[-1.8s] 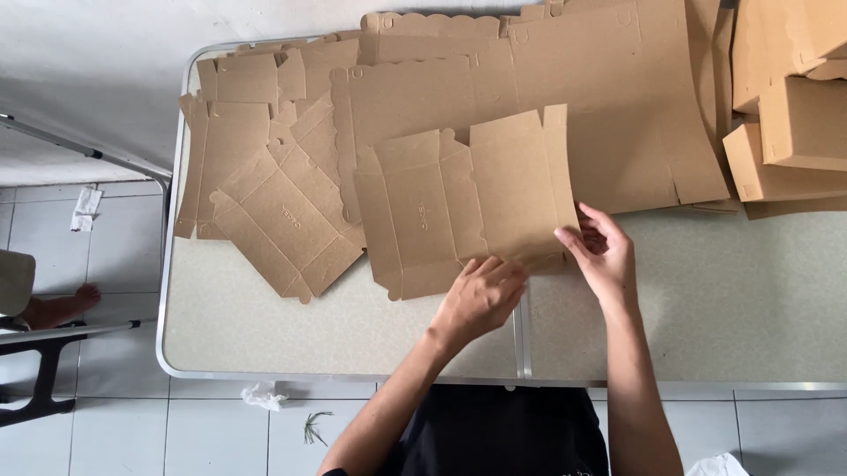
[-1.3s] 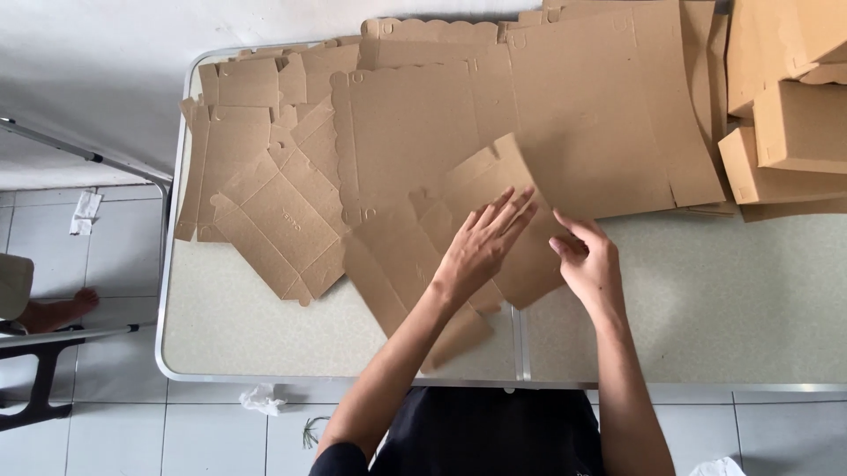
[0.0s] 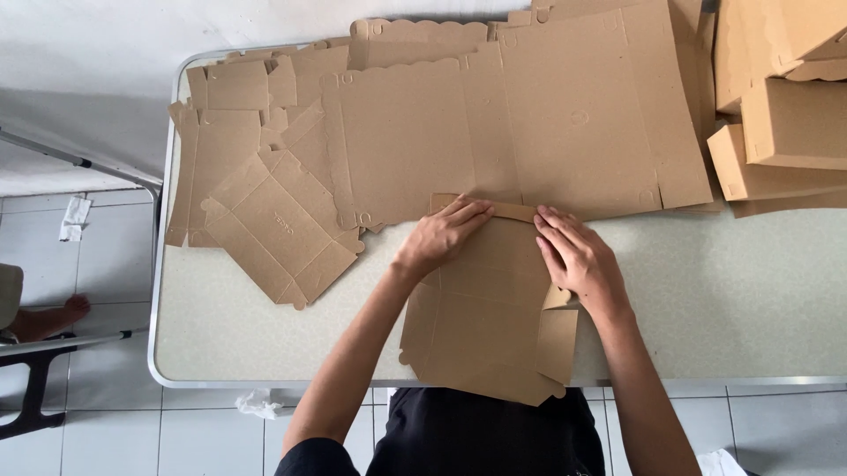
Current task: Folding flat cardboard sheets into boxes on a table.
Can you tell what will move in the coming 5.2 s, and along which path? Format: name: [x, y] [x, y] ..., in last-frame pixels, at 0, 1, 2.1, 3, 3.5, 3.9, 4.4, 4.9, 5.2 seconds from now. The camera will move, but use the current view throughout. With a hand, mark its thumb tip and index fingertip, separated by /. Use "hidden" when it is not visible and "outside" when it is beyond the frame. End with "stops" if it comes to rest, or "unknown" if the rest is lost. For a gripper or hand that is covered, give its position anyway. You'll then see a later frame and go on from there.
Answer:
small brown cardboard box blank: [490, 294] [496, 298] [496, 299] [495, 301] [492, 300] [484, 294] [483, 296] [487, 289] [511, 277]
left hand: [473, 223]/[486, 217] [497, 208]/[494, 205] [504, 209]/[497, 209] [498, 211]/[494, 212] [487, 207]/[483, 205] [437, 204]/[432, 205] [441, 195]/[437, 194] [441, 216]/[418, 198] [427, 208]/[426, 204]
right hand: [538, 241]/[535, 228] [547, 237]/[576, 189] [558, 217]/[574, 202] [571, 233]/[559, 212] [541, 214]/[558, 214] [542, 216]/[560, 218] [545, 217]/[553, 217] [554, 203]/[564, 206] [515, 192]/[541, 140]

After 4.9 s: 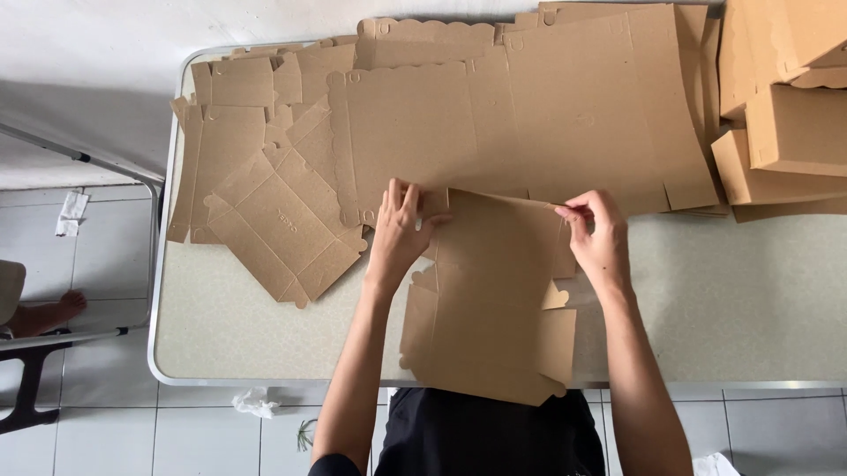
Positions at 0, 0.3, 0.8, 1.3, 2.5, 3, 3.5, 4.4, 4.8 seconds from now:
small brown cardboard box blank: [492, 291] [517, 279] [532, 214] [490, 216] [531, 166] [535, 162] [536, 163] [516, 165] [513, 165]
left hand: [447, 217]/[424, 199] [434, 209]/[432, 205] [428, 228]/[425, 206] [394, 261]/[403, 272] [462, 235]/[456, 240] [460, 233]/[473, 223] [493, 242]/[488, 204] [491, 227]/[501, 229] [500, 219]/[504, 210]
right hand: [560, 205]/[570, 208] [523, 194]/[551, 142] [460, 276]/[463, 228] [465, 281]/[442, 266] [493, 233]/[480, 230] [485, 210]/[504, 182] [534, 250]/[532, 221] [551, 247]/[534, 229] [547, 246]/[535, 237]

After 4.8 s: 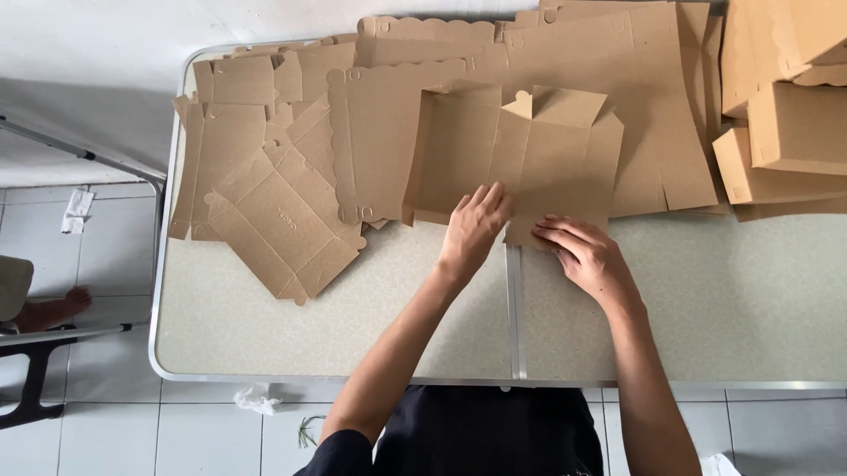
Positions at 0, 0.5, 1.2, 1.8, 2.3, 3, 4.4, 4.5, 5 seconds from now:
small brown cardboard box blank: [513, 163] [476, 181] [465, 190] [465, 191] [455, 208] [451, 212] [488, 265] [487, 268] [495, 275]
left hand: [500, 217]/[504, 207] [490, 254]/[493, 245] [490, 221]/[500, 217] [512, 247]/[505, 221] [520, 276]/[521, 271] [547, 272]/[543, 238] [504, 188]/[489, 145] [502, 188]/[495, 159] [493, 188]/[480, 159]
right hand: [547, 244]/[535, 234] [527, 258]/[515, 251] [515, 229]/[537, 199] [543, 256]/[545, 227] [555, 229]/[564, 224] [548, 228]/[579, 217] [583, 241]/[585, 222] [582, 243]/[582, 222] [560, 255]/[604, 203]

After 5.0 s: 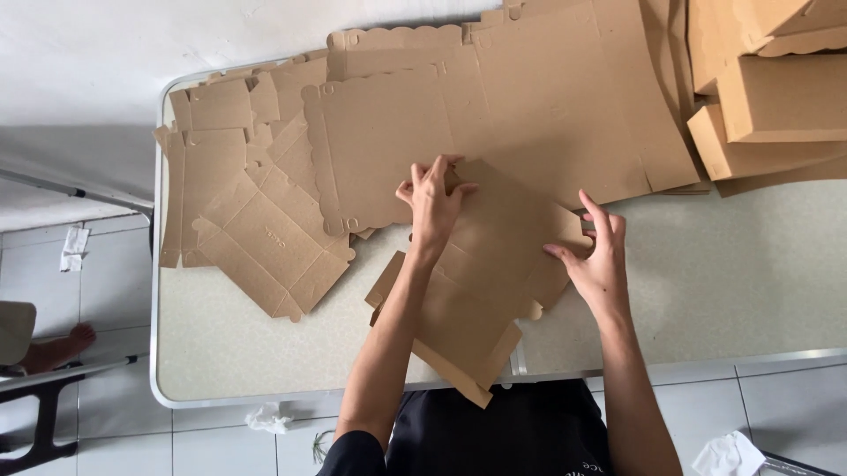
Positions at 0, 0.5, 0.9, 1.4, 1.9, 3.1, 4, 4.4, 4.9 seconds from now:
small brown cardboard box blank: [484, 274] [488, 280] [486, 280] [485, 280] [483, 281] [508, 304] [502, 320] stops
left hand: [475, 188]/[459, 161] [468, 204]/[487, 178] [471, 217]/[483, 183] [474, 218]/[483, 183] [474, 218]/[484, 183] [461, 238]/[470, 196] [463, 265]/[484, 239] [456, 257]/[478, 240] [486, 281]/[499, 244]
right hand: [545, 248]/[584, 193] [555, 236]/[609, 199] [552, 238]/[601, 211] [554, 235]/[591, 233] [560, 239]/[554, 223] [556, 234]/[571, 213] [531, 267]/[504, 245] [573, 248]/[535, 235] [504, 272]/[499, 241]

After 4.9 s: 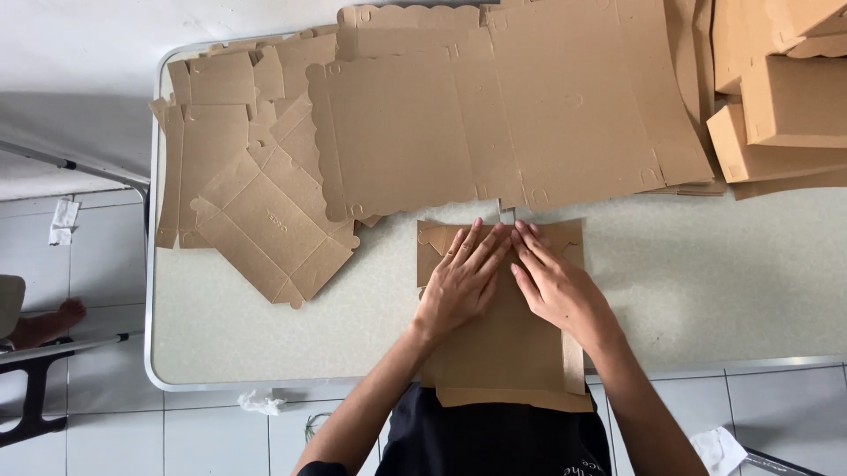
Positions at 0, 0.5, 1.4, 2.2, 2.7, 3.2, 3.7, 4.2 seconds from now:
small brown cardboard box blank: [503, 315] [501, 312] [507, 309] [503, 299] [504, 244] [492, 260] [493, 263] [498, 266]
left hand: [494, 277]/[509, 239] [487, 250]/[468, 210] [506, 294]/[487, 241] [441, 254]/[441, 235] [456, 244]/[442, 243] [433, 243]/[427, 229] [435, 245]/[427, 232] [441, 255]/[442, 230]
right hand: [513, 269]/[510, 237] [510, 269]/[513, 226] [520, 232]/[531, 208] [570, 233]/[571, 211] [603, 173]/[606, 179] [545, 253]/[553, 219] [497, 287]/[500, 275] [497, 297]/[501, 211]

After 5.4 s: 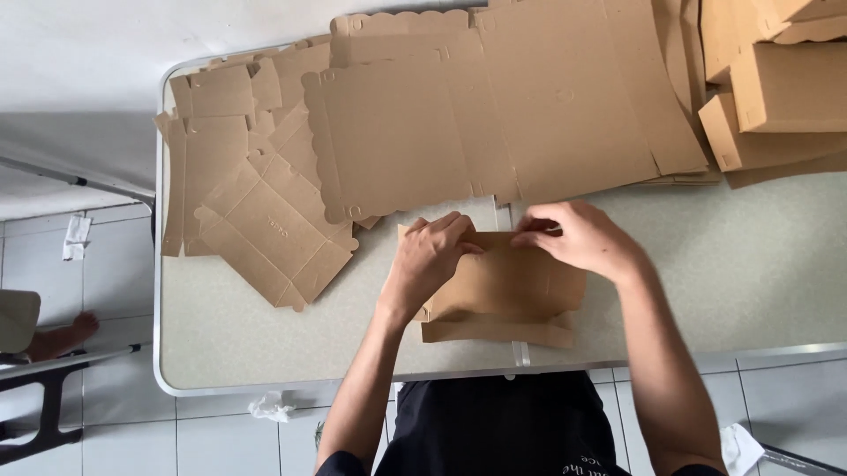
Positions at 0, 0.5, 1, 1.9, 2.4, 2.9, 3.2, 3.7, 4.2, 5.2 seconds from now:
small brown cardboard box blank: [495, 282] [491, 280] [495, 270] [500, 254] [491, 232] [485, 226] [473, 226] [448, 221] [443, 225] [410, 194]
left hand: [477, 244]/[469, 242] [463, 241]/[455, 235] [462, 241]/[448, 234] [472, 283]/[464, 199] [415, 219]/[417, 186] [468, 256]/[477, 225] [485, 258]/[485, 224] [478, 256]/[481, 230] [465, 247]/[464, 224] [455, 229]/[451, 190]
right hand: [510, 243]/[515, 239] [518, 241]/[522, 232] [542, 232]/[555, 236] [576, 191]/[536, 176] [570, 230]/[587, 179] [562, 197]/[627, 143] [571, 218]/[537, 185] [491, 205]/[500, 162] [424, 220]/[452, 170] [443, 216]/[443, 174]

